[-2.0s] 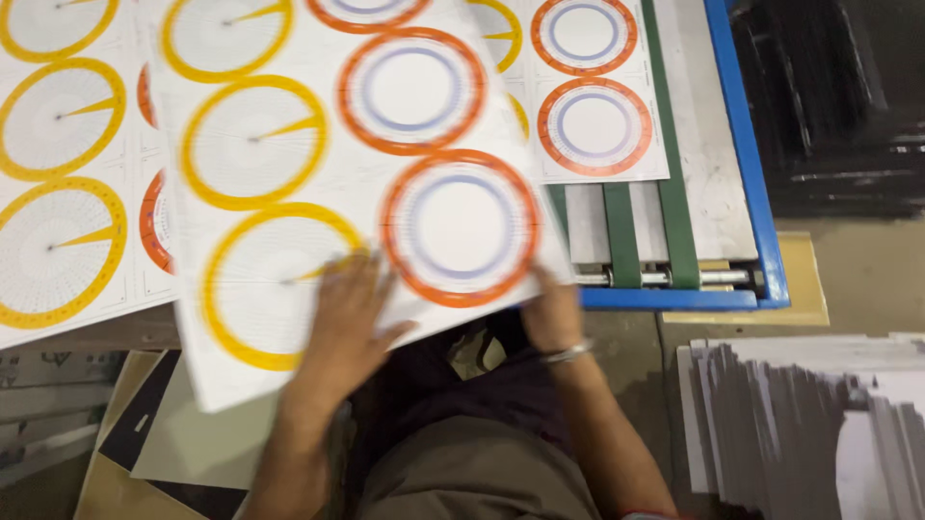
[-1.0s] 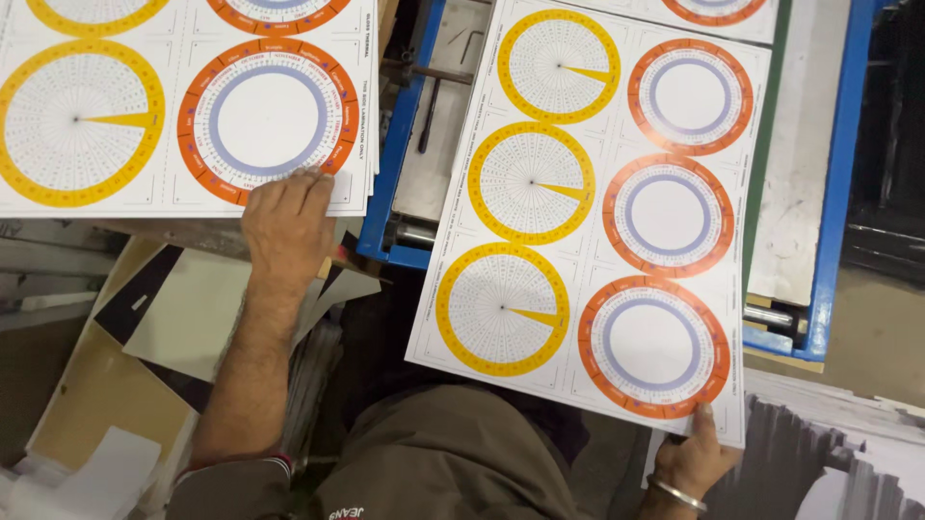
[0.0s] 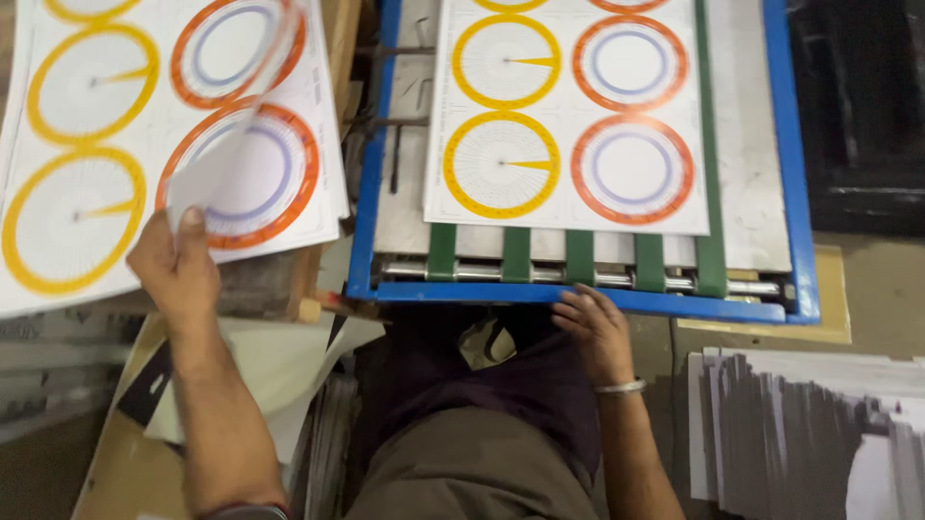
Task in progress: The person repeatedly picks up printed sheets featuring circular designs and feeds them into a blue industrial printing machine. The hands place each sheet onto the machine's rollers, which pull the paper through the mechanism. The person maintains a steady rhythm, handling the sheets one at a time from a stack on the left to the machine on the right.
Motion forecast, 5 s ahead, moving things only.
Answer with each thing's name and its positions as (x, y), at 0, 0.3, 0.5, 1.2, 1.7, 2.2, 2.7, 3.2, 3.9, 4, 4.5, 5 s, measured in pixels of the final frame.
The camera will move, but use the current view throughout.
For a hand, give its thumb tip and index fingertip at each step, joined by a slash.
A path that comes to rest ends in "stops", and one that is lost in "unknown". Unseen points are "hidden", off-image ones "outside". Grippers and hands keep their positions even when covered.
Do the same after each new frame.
printed sheet with circular dials: (152, 94) (368, 109) (447, 96) (546, 169) (530, 148) (443, 79) (443, 79) (443, 79) hidden hidden hidden hidden
printed sheet with circular dials: hidden (171, 107) (171, 107) (171, 107) (171, 107) outside (251, 144) (550, 135) (517, 160) (523, 147) (458, 68) (458, 68)
printed sheet with circular dials: hidden hidden hidden hidden hidden hidden (135, 156) (135, 156) (135, 156) (135, 156) (87, 156) (282, 118)
left hand: (212, 214)/(210, 203) (468, 311)/(464, 264) (449, 309)/(437, 258) (295, 235)/(293, 223) (303, 237)/(302, 224) (200, 201)/(187, 186) (426, 308)/(410, 256) (296, 235)/(294, 223) (296, 253)/(278, 217) (298, 252)/(278, 216) (177, 205)/(184, 192) (435, 318)/(424, 260)
right hand: (585, 295)/(576, 281) (476, 293)/(465, 268) (556, 280)/(550, 252) (711, 340)/(729, 320) (694, 295)/(702, 285) (575, 283)/(565, 272) (556, 254)/(555, 233) (719, 288)/(743, 270) (696, 330)/(706, 315) (692, 302)/(697, 289) (584, 290)/(574, 278) (536, 253)/(531, 238)

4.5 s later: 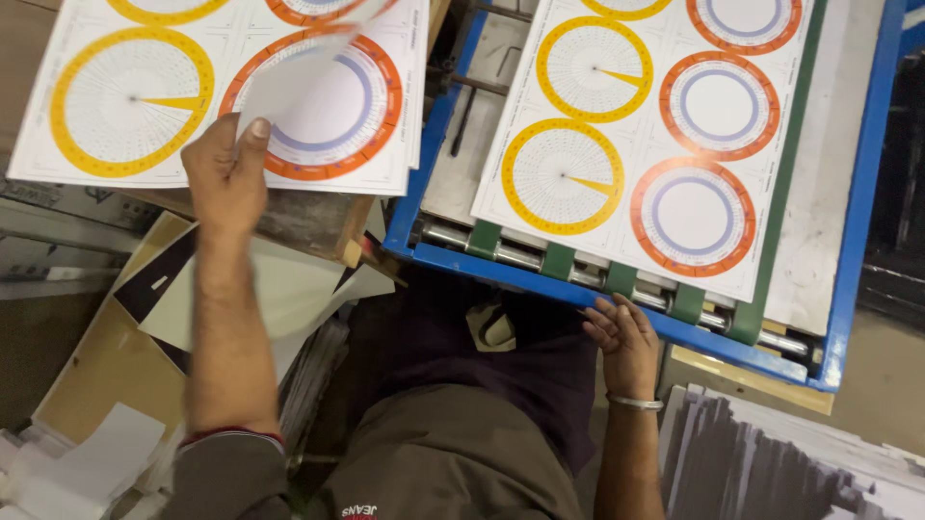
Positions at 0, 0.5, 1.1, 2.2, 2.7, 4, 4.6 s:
printed sheet with circular dials: (202, 58) (432, 71) (641, 148) (577, 113) (577, 113) hidden hidden
printed sheet with circular dials: hidden (144, 97) (144, 97) (220, 107) (440, 84) (648, 187) (738, 14)
printed sheet with circular dials: hidden hidden hidden hidden (152, 138) (152, 138) (281, 13)
left hand: (262, 130)/(269, 118) (491, 305)/(493, 246) (357, 192)/(360, 162) (331, 145)/(331, 125) (488, 289)/(484, 228) (368, 179)/(356, 146) (340, 161)/(338, 149)
right hand: (625, 308)/(614, 293) (592, 263)/(588, 246) (741, 340)/(760, 327) (625, 311)/(611, 300) (608, 261)/(606, 245) (721, 368)/(737, 356) (600, 312)/(590, 296)

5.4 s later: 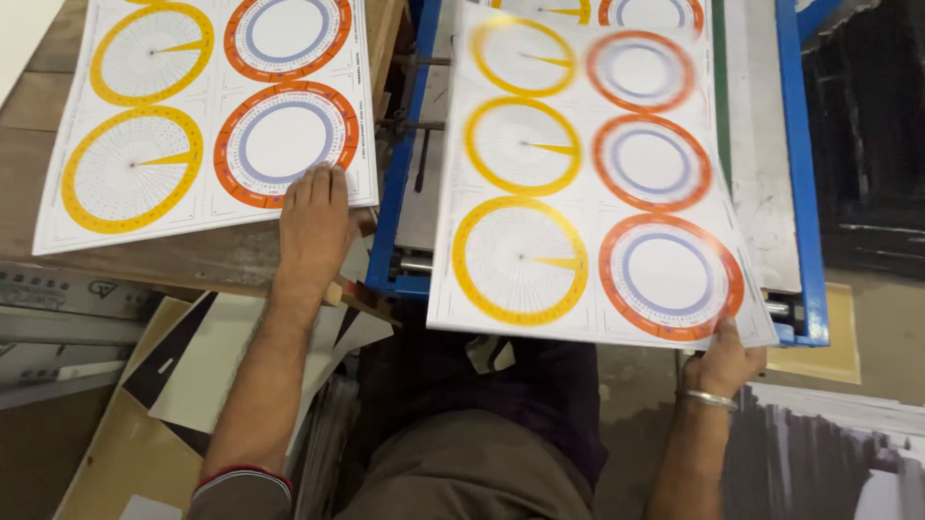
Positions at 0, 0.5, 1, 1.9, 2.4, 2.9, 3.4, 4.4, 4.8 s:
printed sheet with circular dials: (587, 155) (594, 190) (588, 181) (580, 20) (580, 20) (580, 20) hidden hidden hidden
printed sheet with circular dials: (217, 65) (217, 65) (217, 65) (307, 147) (550, 120) (555, 180) (570, 150) (567, 45) (567, 45)
printed sheet with circular dials: hidden hidden hidden (191, 144) (191, 144) (191, 144) (191, 144) (276, 99) (450, 103)
left hand: (352, 218)/(337, 170) (327, 193)/(312, 162) (338, 205)/(340, 199) (481, 288)/(479, 240) (358, 213)/(339, 182) (343, 219)/(337, 199) (358, 221)/(338, 193) (387, 241)/(391, 209) (414, 258)/(392, 205)
right hand: (724, 318)/(742, 299) (725, 359)/(742, 342) (727, 355)/(748, 343) (504, 263)/(489, 246) (706, 270)/(729, 251) (701, 368)/(721, 348) (707, 318)/(727, 301) (525, 279)/(513, 258) (633, 249)/(642, 226)

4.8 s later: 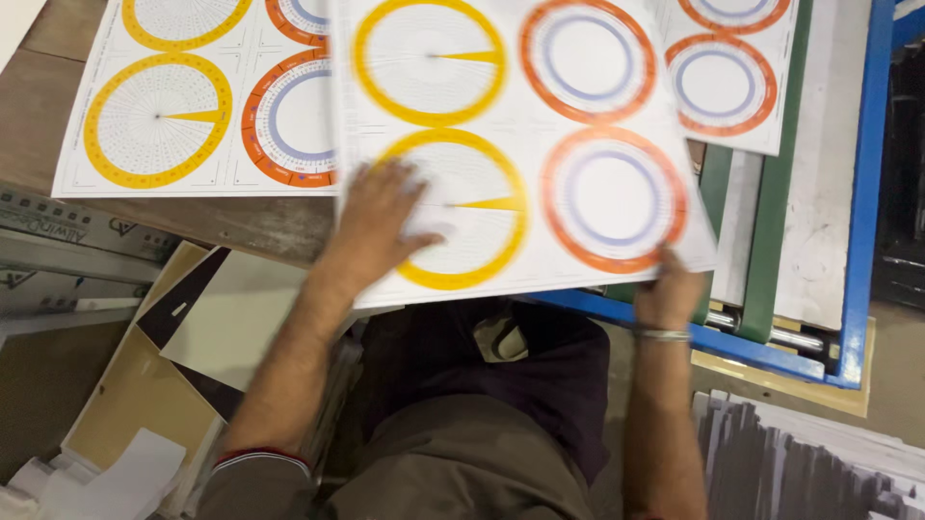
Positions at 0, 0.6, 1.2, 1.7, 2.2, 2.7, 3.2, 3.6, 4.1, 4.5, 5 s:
printed sheet with circular dials: (513, 79) (630, 159) (637, 114) (599, 29) (599, 29) (599, 29) hidden hidden hidden hidden hidden
printed sheet with circular dials: (224, 72) (224, 72) (224, 72) (283, 75) (367, 91) (265, 81) (277, 71) (277, 71) (336, 73) (537, 78) (636, 128)
printed sheet with circular dials: hidden hidden hidden hidden (552, 219) (513, 85) (645, 144) (637, 95) (644, 46) (644, 46) hidden
left hand: (441, 238)/(424, 179) (360, 184)/(362, 159) (372, 206)/(372, 165) (353, 173)/(359, 135) (472, 249)/(470, 201) (322, 115)/(321, 96) (365, 177)/(352, 152) (367, 180)/(354, 155) (424, 173)/(429, 149) (428, 218)/(415, 169) (359, 182)/(363, 159)
right hand: (660, 249)/(672, 227) (737, 350)/(754, 338) (717, 275)/(713, 268) (535, 254)/(522, 233) (507, 245)/(498, 215) (628, 189)/(646, 160) (702, 331)/(713, 323) (711, 250)/(710, 242) (566, 234)/(552, 216) (661, 227)/(673, 214) (717, 299)/(738, 299)

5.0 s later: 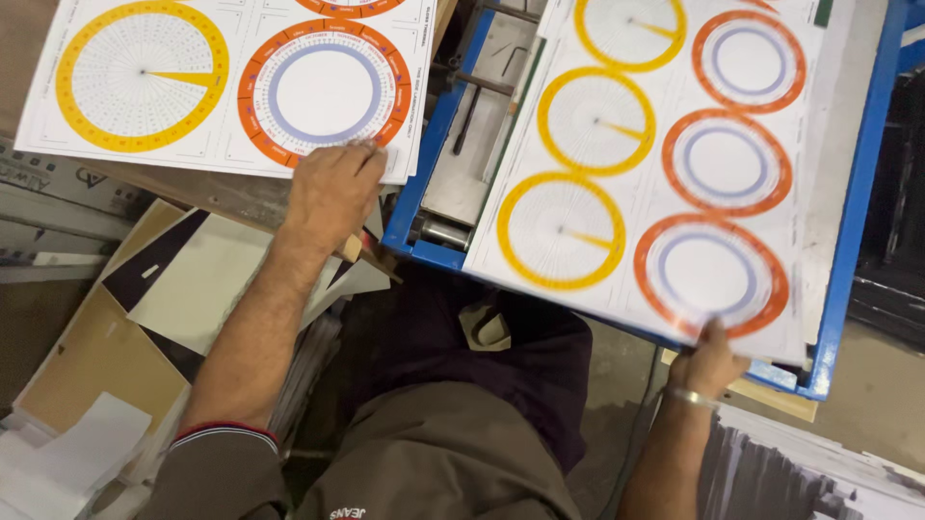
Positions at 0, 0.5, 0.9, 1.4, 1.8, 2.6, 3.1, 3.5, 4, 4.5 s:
printed sheet with circular dials: (662, 144) (652, 176) (669, 119) (736, 55) (736, 55) (736, 55) (736, 55) hidden hidden hidden
printed sheet with circular dials: (234, 58) (234, 58) (234, 58) (303, 43) (505, 66) (651, 197) (676, 148) (773, 67) stops
printed sheet with circular dials: hidden hidden hidden outside outside outside outside outside (506, 46) (663, 149)
left hand: (373, 173)/(380, 151) (385, 182)/(384, 155) (390, 184)/(391, 155) (404, 182)/(420, 154) (450, 252)/(448, 201) (369, 182)/(381, 160) (379, 196)/(387, 163) (304, 120)/(306, 113) (455, 261)/(451, 202) (378, 176)/(373, 149)
right hand: (716, 319)/(735, 320) (703, 365)/(726, 360) (695, 283)/(689, 275) (580, 263)/(566, 239) (649, 267)/(657, 244) (716, 401)/(732, 385) (727, 319)/(735, 307) (630, 294)/(617, 280) (627, 261)/(635, 242) (735, 335)/(751, 330)

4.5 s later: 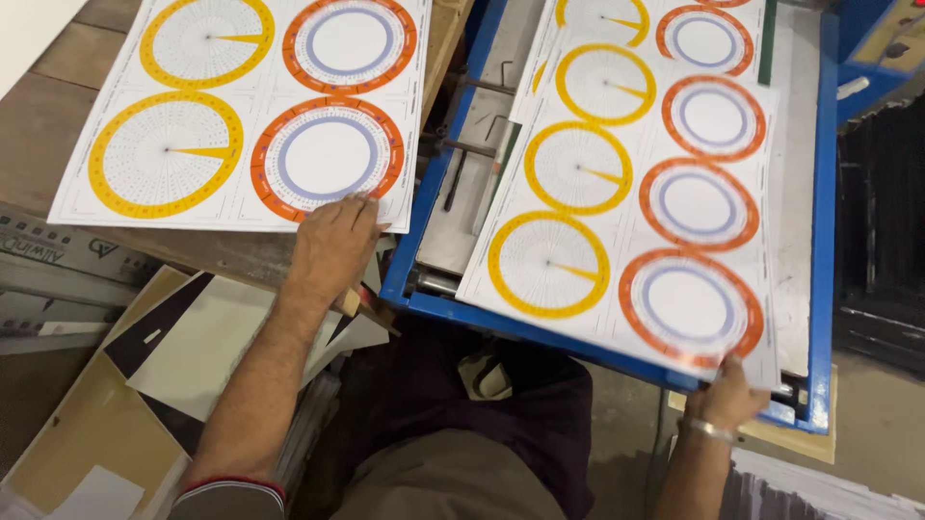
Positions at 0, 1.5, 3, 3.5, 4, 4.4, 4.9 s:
printed sheet with circular dials: (637, 185) (652, 118) (652, 118) hidden hidden hidden hidden
printed sheet with circular dials: (272, 65) (312, 72) (621, 220) (641, 153) (685, 106) stops
printed sheet with circular dials: hidden (317, 99) (317, 99) (317, 99) (344, 90) (499, 135) (639, 172)
left hand: (376, 226)/(371, 202) (436, 267)/(449, 234) (387, 231)/(385, 200) (392, 243)/(374, 205) (388, 223)/(396, 207) (463, 308)/(456, 265) (379, 235)/(382, 214)
right hand: (731, 356)/(746, 351) (541, 318)/(529, 293) (712, 395)/(731, 381) (654, 321)/(644, 316) (555, 302)/(541, 285) (628, 301)/(620, 291) (722, 333)/(745, 321)

